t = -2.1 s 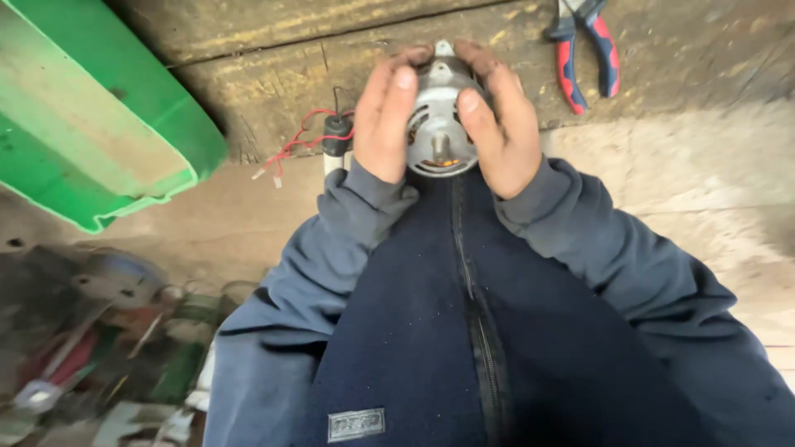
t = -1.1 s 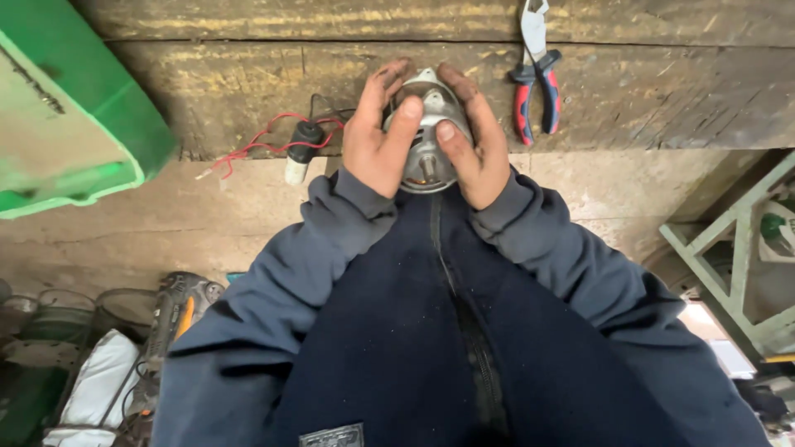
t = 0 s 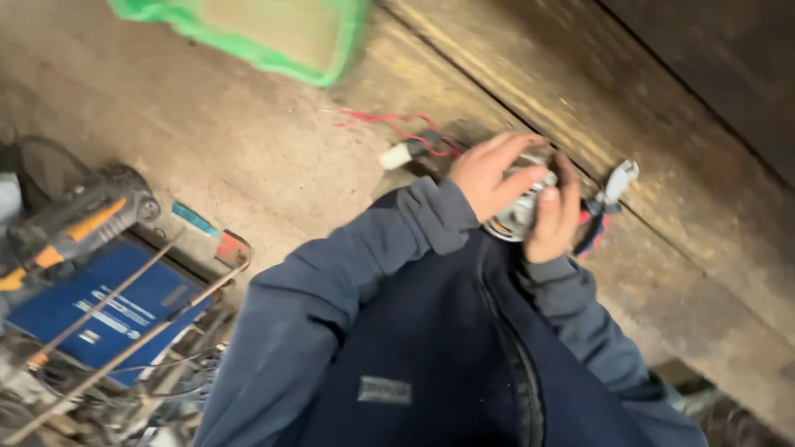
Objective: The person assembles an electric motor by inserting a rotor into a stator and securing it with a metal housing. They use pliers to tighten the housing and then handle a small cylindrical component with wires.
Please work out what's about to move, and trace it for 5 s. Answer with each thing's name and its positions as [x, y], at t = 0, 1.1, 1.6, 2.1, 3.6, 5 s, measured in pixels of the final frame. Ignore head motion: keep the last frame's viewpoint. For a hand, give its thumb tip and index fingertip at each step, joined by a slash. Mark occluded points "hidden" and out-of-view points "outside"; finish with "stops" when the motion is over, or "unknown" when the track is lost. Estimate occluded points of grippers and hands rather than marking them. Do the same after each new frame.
silver electric motor with wires: [519, 192] [503, 190] stops
long metal bolt with nuts and washers: hidden hidden [328, 83] [359, 128] [330, 134] [339, 160]
right hand: [549, 192]/[561, 157] [512, 243]/[577, 222] [356, 149]/[377, 134] [402, 178]/[410, 175] [370, 151]/[382, 146] [359, 178]/[373, 171]

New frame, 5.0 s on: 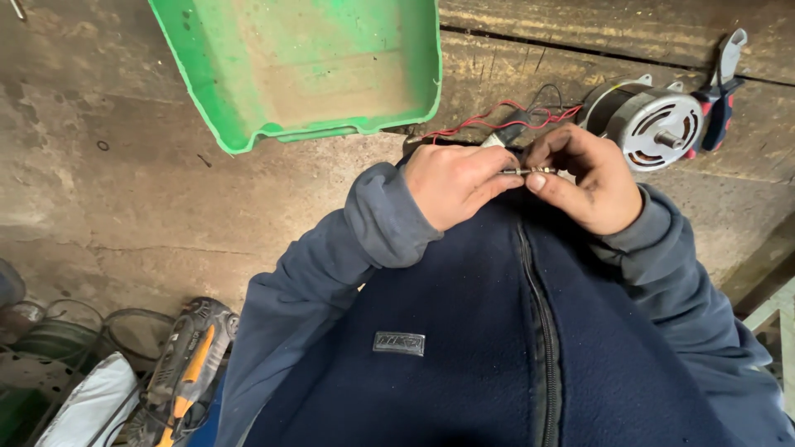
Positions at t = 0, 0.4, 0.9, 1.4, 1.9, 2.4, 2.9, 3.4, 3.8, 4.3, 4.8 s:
left hand: [518, 184]/[502, 170] [521, 183]/[506, 167] [518, 173]/[502, 166] [516, 169]/[505, 159] [516, 168]/[508, 158] [515, 176]/[513, 163] [520, 175]/[518, 162] [520, 177]/[518, 165] [518, 178]/[517, 165] [515, 178]/[513, 165] [519, 187]/[517, 168]
right hand: [535, 178]/[539, 167] [535, 173]/[539, 166] [535, 168]/[538, 159] [534, 168]/[538, 157] [532, 173]/[541, 151] [534, 183]/[542, 145] [540, 180]/[550, 158] [542, 173]/[546, 158] [551, 163]/[558, 162] [556, 169]/[560, 155] [544, 180]/[543, 168]

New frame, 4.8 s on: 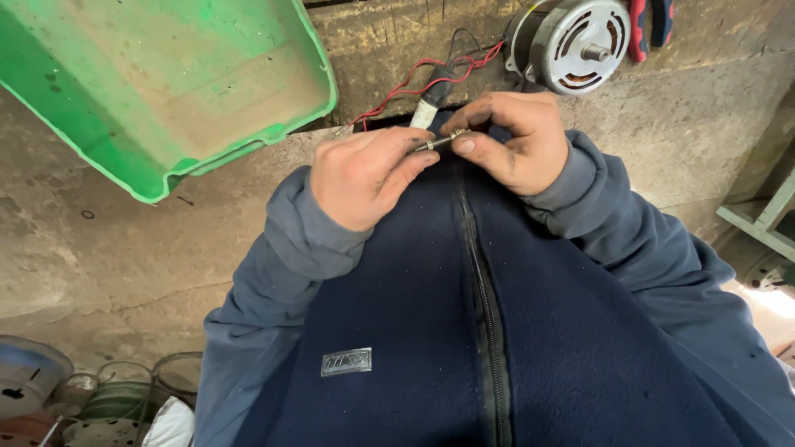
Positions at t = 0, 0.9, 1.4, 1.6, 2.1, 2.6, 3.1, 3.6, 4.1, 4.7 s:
long metal bolt with nuts and washers: [422, 147] [420, 149] [420, 128] [413, 126] [395, 146] [349, 130] [380, 125] [394, 103] [393, 114] [379, 113]
left hand: [431, 157]/[423, 138] [432, 158]/[423, 137] [262, 125]/[314, 89] [342, 137]/[346, 105] [388, 158]/[386, 123] [347, 144]/[347, 119] [355, 120]/[368, 96] [347, 129]/[349, 94] [363, 122]/[367, 103] [351, 120]/[350, 103]
right hand: [457, 141]/[458, 127] [455, 149]/[457, 133] [481, 118]/[473, 105] [474, 115]/[467, 104] [427, 133]/[430, 124] [440, 100]/[421, 112] [420, 116]/[417, 107] [449, 104]/[440, 92] [446, 119]/[442, 102] [450, 115]/[443, 118]

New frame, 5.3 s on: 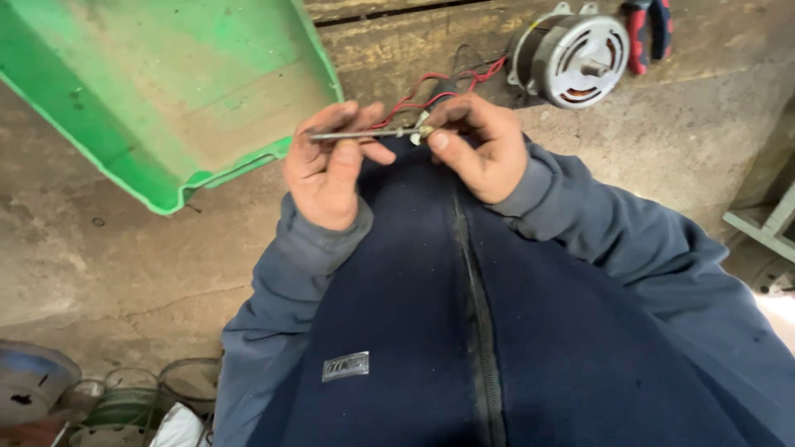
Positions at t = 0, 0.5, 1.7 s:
left hand: [352, 143]/[348, 112] [359, 137]/[354, 121] [377, 138]/[389, 127]

